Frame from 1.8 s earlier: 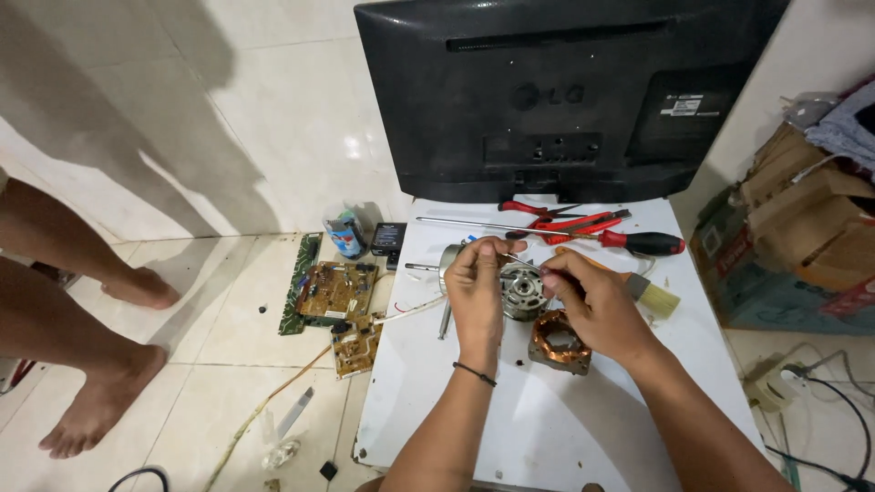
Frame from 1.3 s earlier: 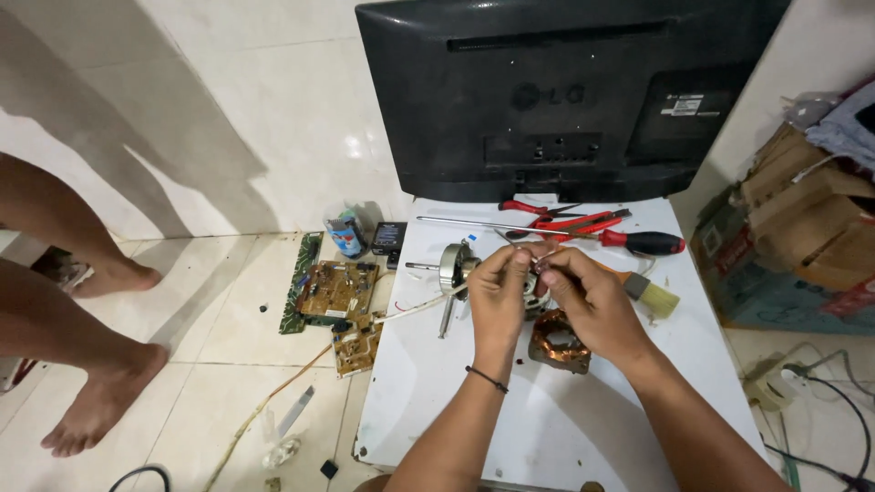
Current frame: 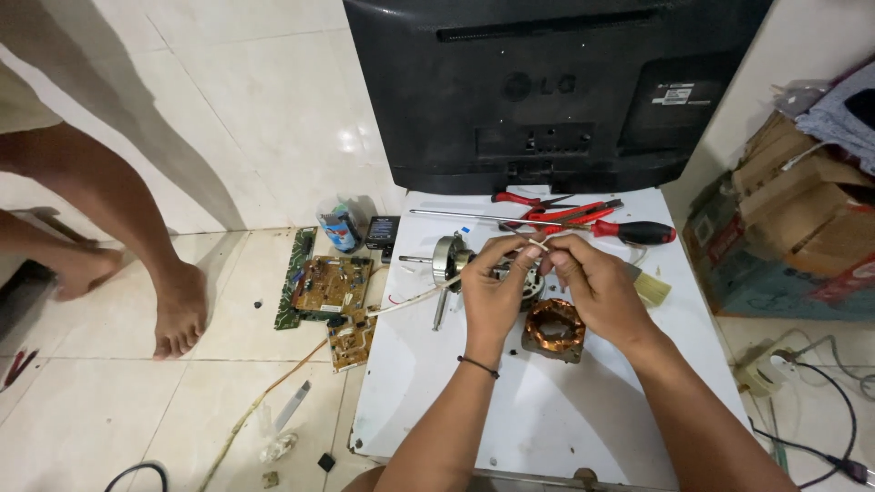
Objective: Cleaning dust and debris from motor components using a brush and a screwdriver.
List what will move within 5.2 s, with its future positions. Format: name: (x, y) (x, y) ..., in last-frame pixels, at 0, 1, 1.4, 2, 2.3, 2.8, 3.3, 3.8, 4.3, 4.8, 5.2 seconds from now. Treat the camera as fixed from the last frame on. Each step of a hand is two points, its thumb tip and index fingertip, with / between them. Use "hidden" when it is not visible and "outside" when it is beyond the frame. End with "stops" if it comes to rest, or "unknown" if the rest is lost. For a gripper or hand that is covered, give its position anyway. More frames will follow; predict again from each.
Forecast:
copper-wound motor stator: (554, 331) (570, 326) (538, 270) (520, 268) (529, 274) (527, 273) (544, 281) (560, 311) (547, 315) stops
small screwdriver with translucent red handle: (550, 250) (613, 218) (602, 219) (575, 260) (574, 265) (577, 264) (603, 228) (602, 229) (586, 248) (575, 251) (573, 250)
left hand: (535, 249)/(537, 241) (576, 367)/(583, 304) (542, 263)/(537, 226) (503, 237)/(529, 228) (518, 242)/(537, 235) (516, 229)/(524, 229) (571, 291)/(559, 258) (567, 339)/(570, 290) (546, 254)/(535, 238) (542, 255)/(540, 251) (540, 245)/(541, 240)
right hand: (554, 251)/(540, 254) (615, 225)/(599, 223) (606, 223)/(592, 237) (539, 261)/(544, 243) (550, 260)/(549, 248) (561, 259)/(564, 251) (581, 244)/(577, 244) (579, 247)/(575, 243) (558, 262)/(560, 251) (545, 267)/(553, 257) (548, 265)/(548, 257)

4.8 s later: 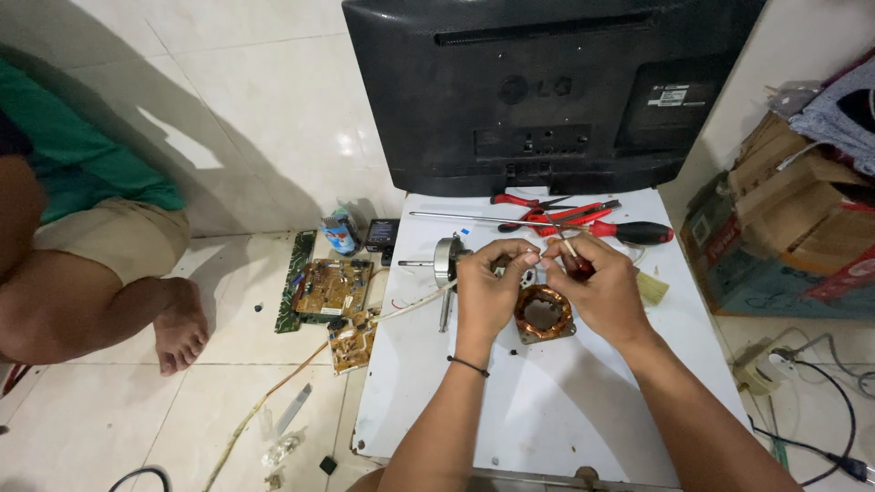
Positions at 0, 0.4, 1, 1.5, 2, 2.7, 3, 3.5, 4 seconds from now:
copper-wound motor stator: (544, 314) (544, 314) (544, 314) (544, 314) (544, 314) (544, 314) (544, 314) (532, 273) (510, 262)
small screwdriver with translucent red handle: (571, 251) (569, 250) (569, 251) (573, 247) (571, 249) (577, 255) (586, 246) (591, 247) (575, 268)
left hand: (539, 255)/(537, 252) (537, 245)/(538, 240) (543, 263)/(540, 240) (543, 262)/(538, 241) (538, 257)/(537, 246) (539, 267)/(545, 254) (539, 273)/(540, 247) (541, 292)/(540, 241) (494, 227)/(505, 217)
right hand: (543, 268)/(550, 257) (545, 266)/(545, 257) (546, 259)/(546, 252) (552, 255)/(551, 249) (549, 260)/(545, 254) (547, 271)/(551, 247) (562, 251)/(563, 250) (569, 264)/(575, 257) (560, 291)/(564, 285)

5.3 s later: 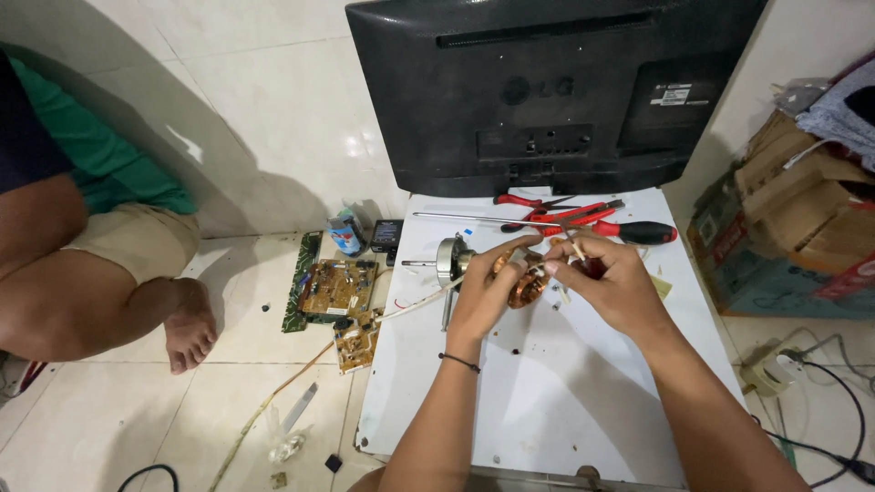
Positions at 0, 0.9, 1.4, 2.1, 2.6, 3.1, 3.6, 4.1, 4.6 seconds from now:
copper-wound motor stator: (522, 277) (523, 276) (524, 275) (524, 272) (520, 275) (552, 306) (538, 303) stops
small screwdriver with translucent red handle: (578, 253) (586, 244) (587, 238) (582, 237) (623, 224) (633, 231) (609, 241) (595, 247) (585, 251)
short white insulating sleeve: hidden hidden (551, 256) (555, 258) (591, 240) (586, 257) (554, 250) hidden hidden
left hand: (523, 267)/(540, 240) (525, 272)/(543, 234) (531, 269)/(545, 230) (528, 269)/(542, 233) (530, 273)/(539, 240) (567, 328)/(559, 280) (570, 286)/(557, 235) (560, 275)/(552, 252) (557, 265)/(551, 262)
right hand: (553, 270)/(549, 258) (557, 260)/(553, 256) (563, 247)/(555, 247) (564, 247)/(552, 244) (602, 233)/(592, 232) (592, 260)/(581, 235) (564, 266)/(567, 239) (556, 266)/(574, 245) (549, 273)/(563, 250)

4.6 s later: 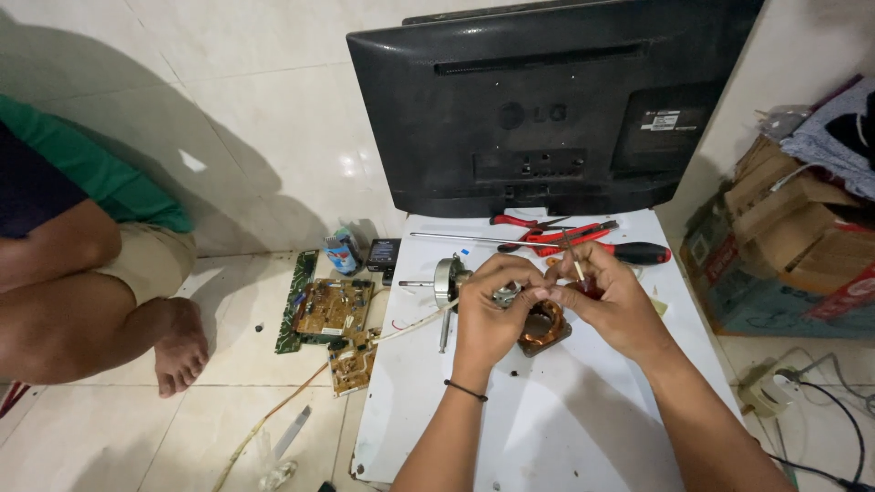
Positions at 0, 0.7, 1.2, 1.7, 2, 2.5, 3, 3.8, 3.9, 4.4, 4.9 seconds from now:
small screwdriver with translucent red handle: (580, 272) (541, 272) (539, 275) (538, 277) (537, 276) (534, 279) (534, 279) (550, 280) (554, 278) (567, 283) (581, 262)
left hand: (552, 287)/(547, 284) (485, 252)/(481, 246) (491, 253)/(485, 249) (494, 254)/(487, 243) (498, 255)/(487, 242) (493, 255)/(487, 244) (501, 258)/(491, 245) (500, 262)/(500, 263) (512, 273)/(509, 270) (513, 288)/(520, 280) (560, 331)/(544, 295)
right hand: (546, 295)/(558, 271) (551, 278)/(536, 268) (548, 279)/(533, 272) (541, 283)/(528, 274) (542, 283)/(525, 273) (542, 285)/(527, 278) (543, 286)/(531, 280) (551, 290)/(543, 275) (559, 285)/(550, 275) (567, 299)/(564, 282) (575, 270)/(574, 265)

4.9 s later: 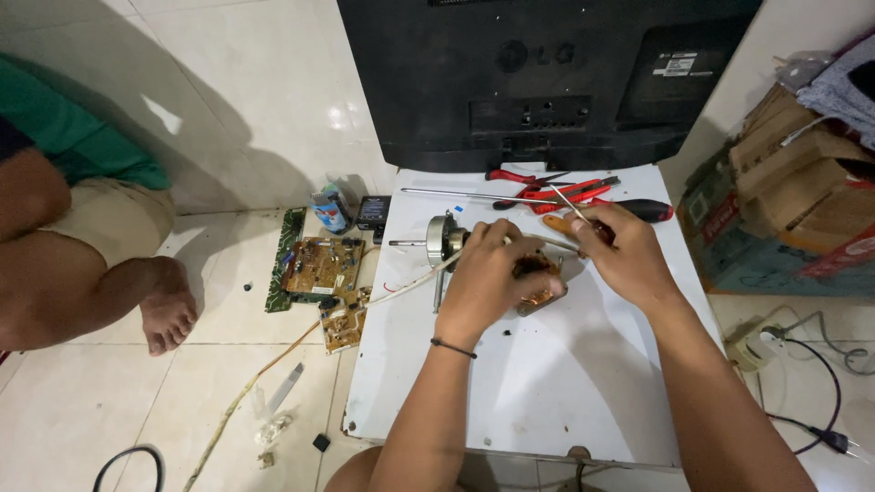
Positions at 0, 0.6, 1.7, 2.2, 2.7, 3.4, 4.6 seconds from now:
copper-wound motor stator: (537, 283) (521, 236) (508, 231) (466, 219) (475, 216) (497, 233) (487, 251)
small screwdriver with translucent red handle: (581, 217) (583, 199) (552, 242) (521, 232) (522, 229) (560, 257) hidden
left hand: (557, 288)/(542, 252) (555, 261)/(524, 201) (507, 227)/(498, 195) (478, 227)/(438, 198) (512, 232)/(446, 186) (538, 250)/(484, 192) (463, 237)/(460, 207)
right hand: (575, 226)/(573, 220) (585, 211)/(575, 187) (521, 249)/(526, 252) (543, 251)/(514, 229) (545, 248)/(518, 231) (554, 254)/(551, 249) (549, 275)/(544, 265)

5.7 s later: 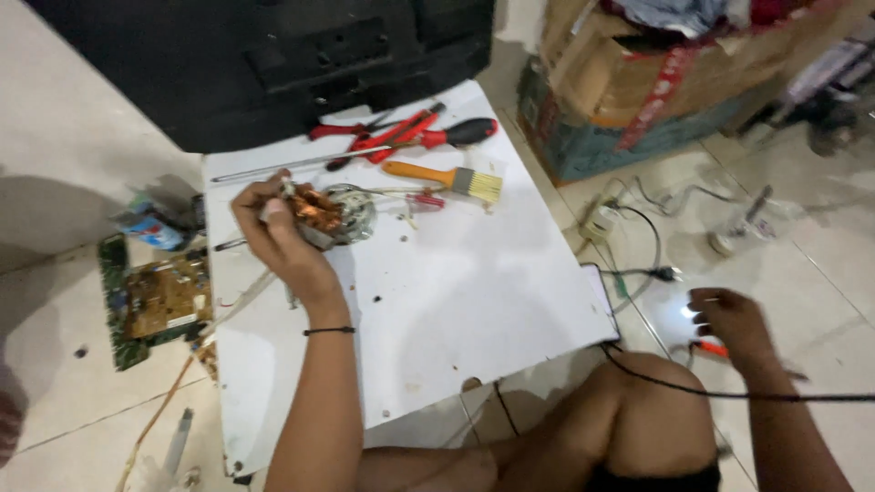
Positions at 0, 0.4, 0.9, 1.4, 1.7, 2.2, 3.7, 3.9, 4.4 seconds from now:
copper-wound motor stator: (313, 216) (315, 231) (302, 220) (298, 210) (299, 208) (294, 192) (228, 178) (222, 178) (247, 174)
thin metal tweezers: hidden hidden hidden hidden (391, 172) (332, 138) (385, 182) (389, 184) hidden
left hand: (276, 205)/(277, 187) (261, 215)/(301, 189) (238, 204)/(283, 178) (230, 191)/(277, 169) (236, 188)/(278, 169) (234, 156)/(280, 142) (229, 162)/(192, 137) (222, 160)/(186, 138) (234, 152)/(217, 137)
right hand: (699, 304)/(692, 299) (648, 337)/(659, 326) unknown

